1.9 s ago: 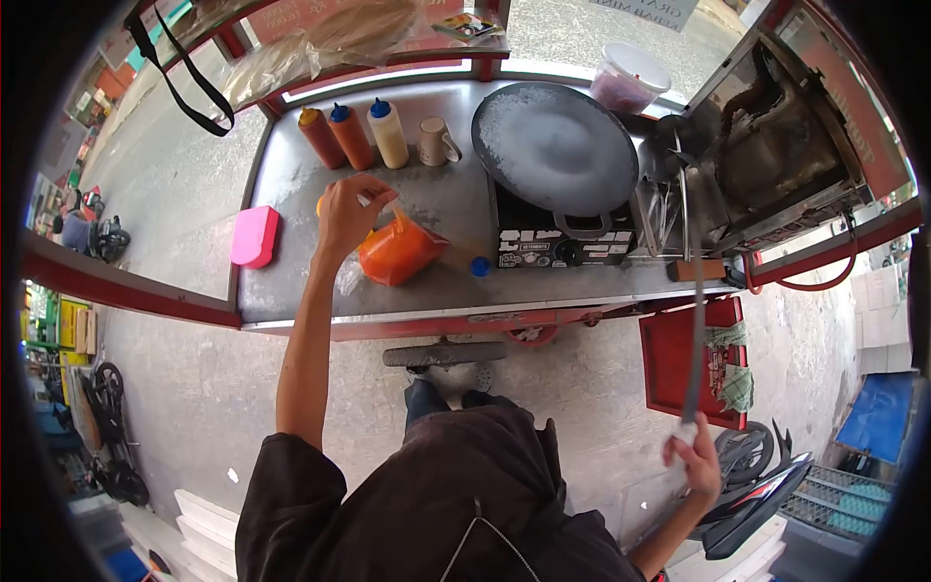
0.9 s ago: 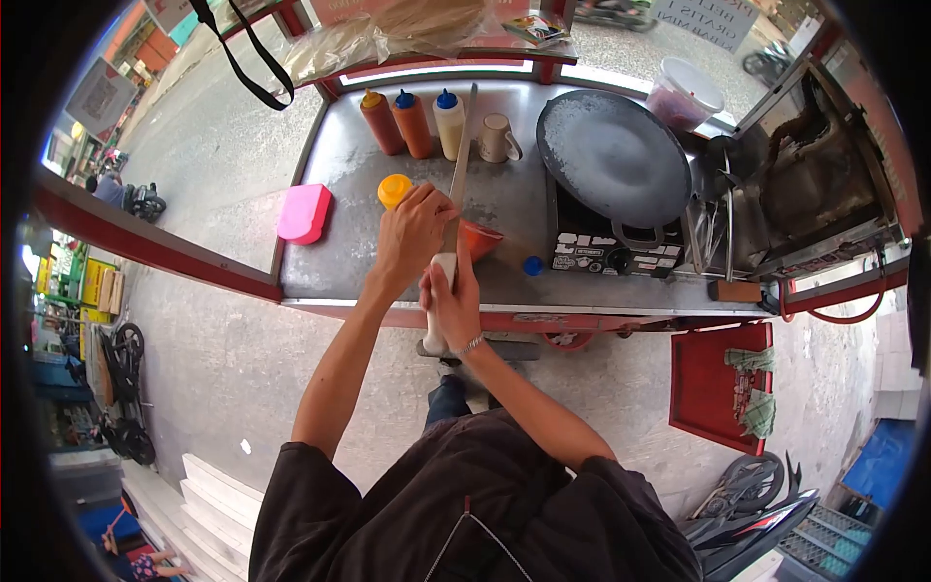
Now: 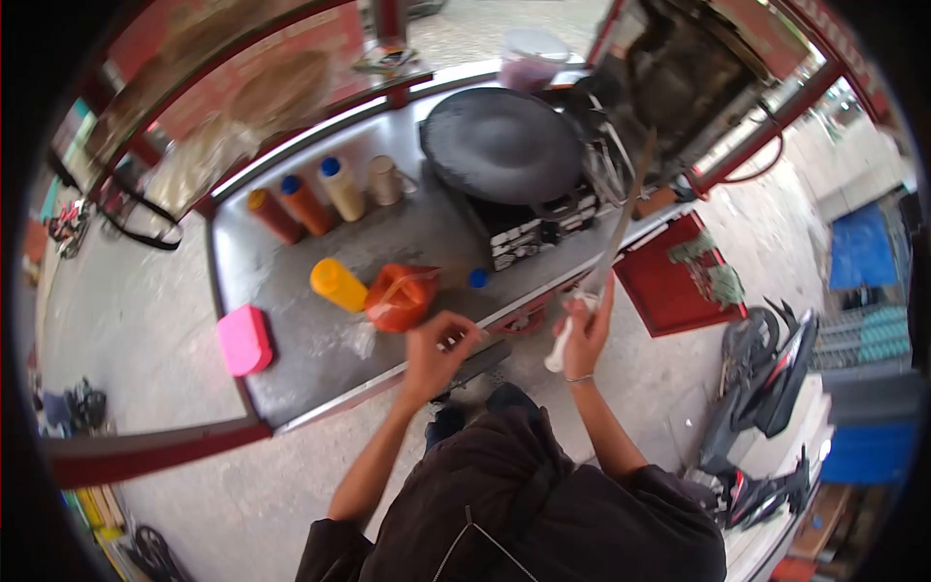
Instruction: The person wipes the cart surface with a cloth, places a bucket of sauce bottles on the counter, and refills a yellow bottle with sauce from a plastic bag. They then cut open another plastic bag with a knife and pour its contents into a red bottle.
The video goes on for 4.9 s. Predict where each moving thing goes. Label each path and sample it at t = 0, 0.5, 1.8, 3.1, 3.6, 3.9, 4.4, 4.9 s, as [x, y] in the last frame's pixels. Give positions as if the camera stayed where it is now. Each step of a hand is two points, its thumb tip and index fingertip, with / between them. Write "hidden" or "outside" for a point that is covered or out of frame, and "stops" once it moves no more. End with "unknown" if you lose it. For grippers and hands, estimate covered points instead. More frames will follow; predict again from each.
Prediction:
long knife with white handle: [607, 259] [629, 270] [582, 211] [582, 211] [582, 211] [582, 211] hidden hidden
plastic bag of red-orange sauce: [400, 297] [400, 297] [392, 303] [446, 286] [416, 246] [396, 237] [395, 223] [394, 225]
left hand: [473, 333]/[470, 327] [541, 332]/[539, 334] [387, 344]/[382, 342] [356, 276]/[385, 284] [321, 261]/[339, 251] [311, 263]/[327, 237] [306, 248]/[336, 228] [307, 238]/[335, 223]
right hand: [577, 302]/[606, 276] [616, 323]/[627, 299] [402, 298]/[393, 291] [406, 271]/[408, 200] [342, 279]/[349, 196] [313, 281]/[301, 214] [302, 261]/[308, 226] [295, 275]/[310, 233]

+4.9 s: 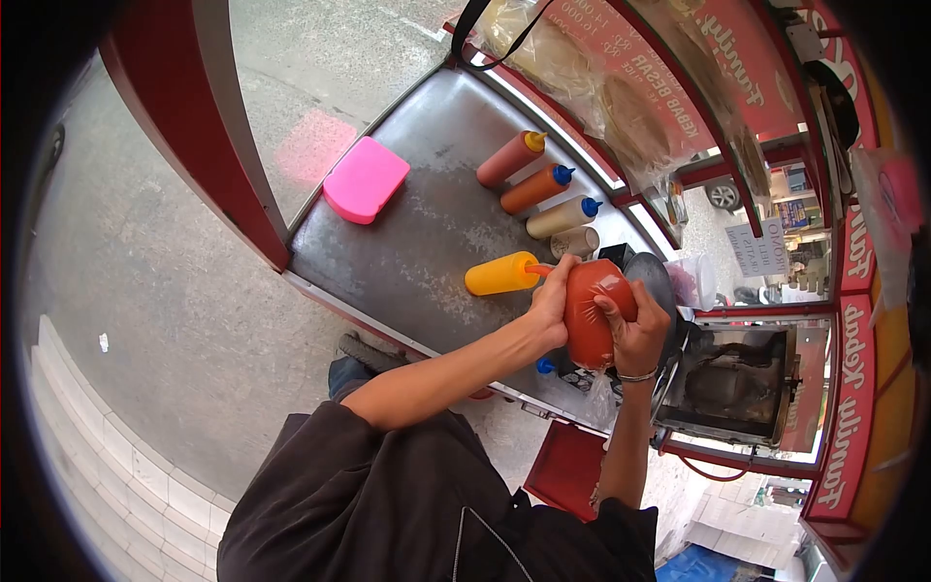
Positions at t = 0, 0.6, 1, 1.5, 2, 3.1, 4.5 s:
plastic bag of red-orange sauce: [596, 310] [607, 318] [608, 322] [604, 326] [600, 329] [593, 331] [582, 324]
left hand: [579, 257]/[590, 269] [591, 257]/[602, 271] [592, 259]/[608, 275] [590, 263]/[610, 281] [587, 264]/[606, 283] [583, 268]/[598, 285] [571, 268]/[581, 281]
right hand: [595, 298]/[622, 289] [610, 306]/[637, 304] [611, 310]/[640, 318] [611, 310]/[635, 322] [613, 311]/[632, 325] [607, 307]/[622, 329] [598, 299]/[609, 326]

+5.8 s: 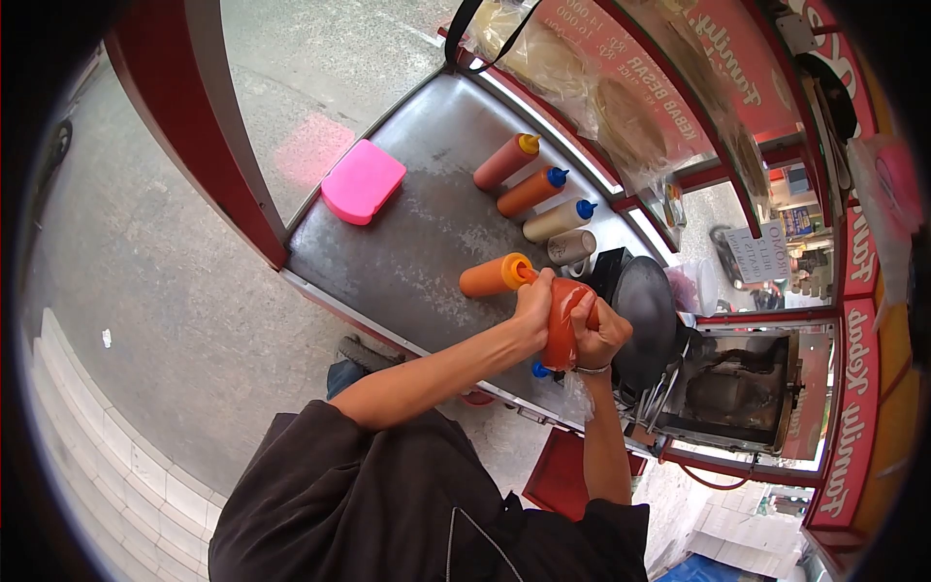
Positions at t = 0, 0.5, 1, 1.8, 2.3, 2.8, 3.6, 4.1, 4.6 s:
plastic bag of red-orange sauce: [564, 322] [552, 324] [525, 339] [544, 340] [508, 334] [509, 314] [498, 321] stops
yellow squeeze bottle: [495, 275] [495, 275] [495, 275] [495, 275] [495, 275] [493, 278] [494, 273] [453, 268] [455, 283]
blue nozzle cap: [540, 370] [551, 354] [557, 344] [530, 265] [521, 271] [523, 268] [551, 286] hidden hidden
left hand: [551, 269]/[561, 280] [539, 273]/[571, 301] [550, 310]/[549, 308] [552, 307]/[550, 302] [536, 324]/[530, 313] [522, 340]/[514, 302] [521, 304]/[530, 262] [473, 297]/[490, 263] [479, 309]/[492, 286]
right hand: [583, 295]/[591, 322] [590, 312]/[586, 303] [552, 349]/[560, 330] [542, 275]/[525, 253] [531, 285]/[518, 259] [532, 282]/[521, 257] [545, 273]/[569, 274] [520, 265]/[525, 293] [516, 297]/[516, 310]

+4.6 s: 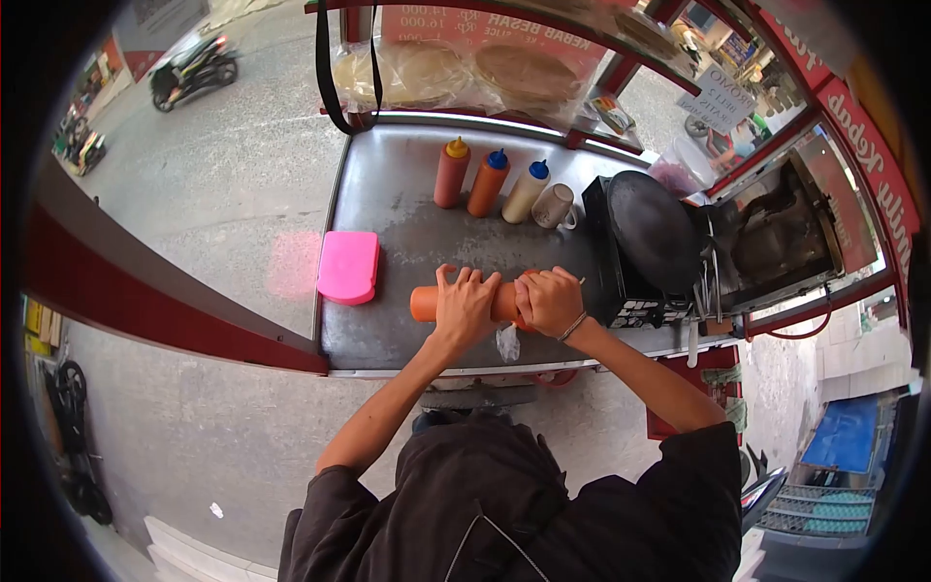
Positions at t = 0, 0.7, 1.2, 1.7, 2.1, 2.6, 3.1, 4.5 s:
plastic bag of red-orange sauce: [521, 320] [521, 320] [521, 320] [521, 320] [521, 320] [531, 300] [587, 330] hidden
yellow squeeze bottle: [465, 303] [433, 285] [403, 158] [456, 132] [464, 127] [464, 127] [464, 127] hidden
left hand: [498, 311]/[496, 286] [458, 292]/[466, 273] [415, 145]/[400, 134] [464, 127]/[464, 120] [396, 146]/[404, 151] [475, 315]/[471, 307] [489, 443]/[488, 439] [638, 353]/[624, 340]
right hand: [520, 284]/[528, 293] [490, 271]/[498, 283] [507, 260]/[509, 258] [504, 224]/[536, 209] [484, 208]/[518, 194] [567, 294]/[572, 290] [641, 327]/[630, 328] [601, 322]/[597, 324]

